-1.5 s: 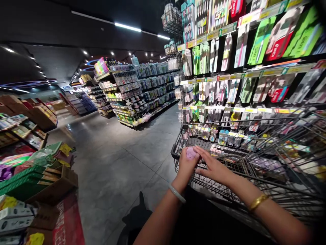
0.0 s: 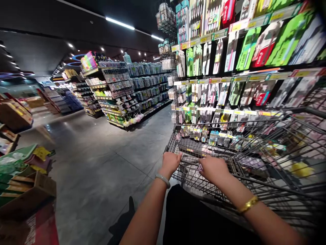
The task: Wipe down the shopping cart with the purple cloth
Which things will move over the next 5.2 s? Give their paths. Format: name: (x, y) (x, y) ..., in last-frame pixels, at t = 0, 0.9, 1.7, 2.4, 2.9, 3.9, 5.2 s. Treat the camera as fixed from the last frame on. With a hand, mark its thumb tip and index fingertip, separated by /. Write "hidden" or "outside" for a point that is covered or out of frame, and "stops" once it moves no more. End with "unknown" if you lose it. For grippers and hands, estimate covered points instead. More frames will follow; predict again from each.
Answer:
purple cloth: (201, 167) (205, 169) (206, 167) (242, 171) (260, 179) (239, 172) (267, 182)
left hand: (181, 153)/(177, 160) (194, 153)/(188, 162) (205, 153)/(201, 159) (208, 157)/(200, 165) (229, 166)/(220, 171) (221, 166)/(216, 172) (235, 168)/(225, 174)
right hand: (200, 169)/(200, 166) (204, 171)/(200, 164) (211, 170)/(205, 163) (241, 173)/(240, 170) (253, 176)/(248, 170) (243, 173)/(240, 173) (264, 181)/(261, 174)

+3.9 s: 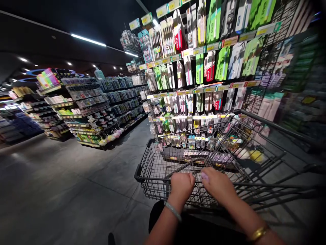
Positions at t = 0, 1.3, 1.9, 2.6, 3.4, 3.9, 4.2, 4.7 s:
purple cloth: (204, 176) (224, 180) (222, 177) (211, 178) (211, 180) (220, 186) (222, 191) (237, 193)
black wire shopping cart: (204, 162) (202, 163) (197, 161) (191, 159) (189, 163) stops
left hand: (191, 174)/(189, 180) (201, 173)/(196, 180) (191, 169)/(188, 177) (206, 171)/(203, 176) (195, 173)/(193, 180) (212, 176)/(208, 180) (209, 177)/(204, 185) (221, 181)/(217, 187)
right hand: (207, 176)/(206, 177) (221, 180)/(220, 174) (224, 180)/(219, 173) (217, 180)/(209, 173) (217, 186)/(210, 179) (224, 187)/(221, 186) (224, 193)/(221, 191) (238, 188)/(234, 188)

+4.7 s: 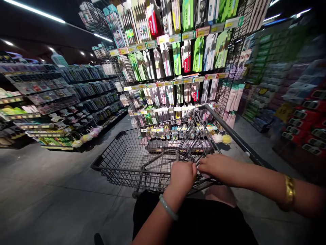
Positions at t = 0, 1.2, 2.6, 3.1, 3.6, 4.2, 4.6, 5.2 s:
purple cloth: (205, 172) (258, 155) (230, 158) (230, 163) (227, 166) (223, 170) (222, 163) (221, 177)
black wire shopping cart: (166, 155) (165, 153) (172, 161) (169, 161) (163, 164) (178, 159) (179, 157) (176, 161)
left hand: (193, 165)/(191, 170) (196, 165)/(193, 173) (240, 190)/(228, 192) (231, 186)/(221, 189) (218, 198)/(213, 201) (211, 201)/(218, 205) (237, 210)/(223, 218) (233, 217)/(218, 224)
right hand: (205, 168)/(203, 169) (263, 163)/(256, 148) (235, 159)/(231, 161) (224, 157)/(233, 165) unknown

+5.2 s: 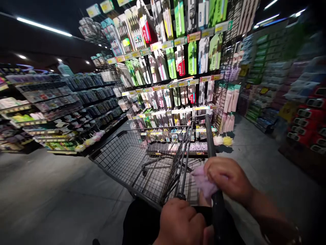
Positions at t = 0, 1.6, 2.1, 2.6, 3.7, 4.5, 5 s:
purple cloth: (204, 181) (196, 176) (198, 178) (198, 154) (191, 148) (188, 159) (183, 178)
black wire shopping cart: (160, 165) (152, 170) (152, 169) (152, 171) (153, 167) (141, 185) (137, 186)
left hand: (209, 224)/(198, 231) (209, 215)/(197, 222) (213, 218)/(197, 224) (209, 231)/(189, 235) outside outside outside
right hand: (210, 167)/(212, 179) (198, 169)/(202, 178) (201, 169)/(203, 177) (193, 148)/(201, 155) (189, 144)/(194, 149) (185, 154)/(191, 158) (180, 173)/(187, 174)

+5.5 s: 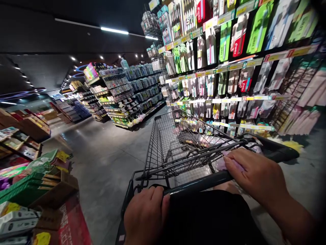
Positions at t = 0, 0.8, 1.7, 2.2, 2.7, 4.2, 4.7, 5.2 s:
purple cloth: (226, 162) (193, 170) (202, 178) (204, 184) (218, 177) (183, 170) (177, 172) (154, 181)
black wire shopping cart: (186, 148) (179, 149) (174, 149) (172, 150) (167, 152) (155, 153) (164, 150) (171, 150)
left hand: (166, 194)/(162, 195) (157, 193)/(156, 191) (163, 203)/(170, 192) (169, 194)/(170, 189) (160, 207)/(169, 194) (168, 227)/(175, 209) (133, 211)/(149, 199) (144, 189)/(143, 174)
right hand: (227, 159)/(228, 160) (195, 177)/(193, 173) (198, 201)/(195, 182) (212, 209)/(199, 187) (225, 194)/(215, 183) (177, 164)/(178, 162) (171, 165)/(172, 162) (154, 181)/(151, 177)

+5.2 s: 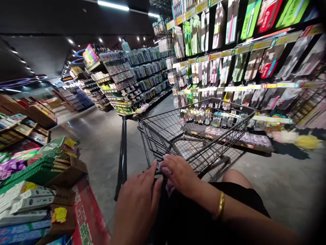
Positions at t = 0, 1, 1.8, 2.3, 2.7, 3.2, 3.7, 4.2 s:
purple cloth: (167, 171) (164, 169) (181, 154) (186, 152) (201, 148) (186, 146) (206, 129) (193, 143)
black wire shopping cart: (186, 140) (193, 140) (205, 140) (208, 138) (211, 137) (211, 136) (208, 135) (212, 136)
left hand: (158, 181)/(156, 164) (150, 160)/(150, 163) (157, 143)/(158, 141) (181, 142)/(177, 149) (178, 143)/(177, 148) (175, 139)/(174, 145) stops
right hand: (166, 171)/(162, 167) (160, 164)/(160, 159) (179, 153)/(181, 148) (186, 143)/(191, 145) (192, 138)/(197, 142) (190, 138)/(192, 141) (207, 125)/(204, 124) (188, 139)/(188, 131)

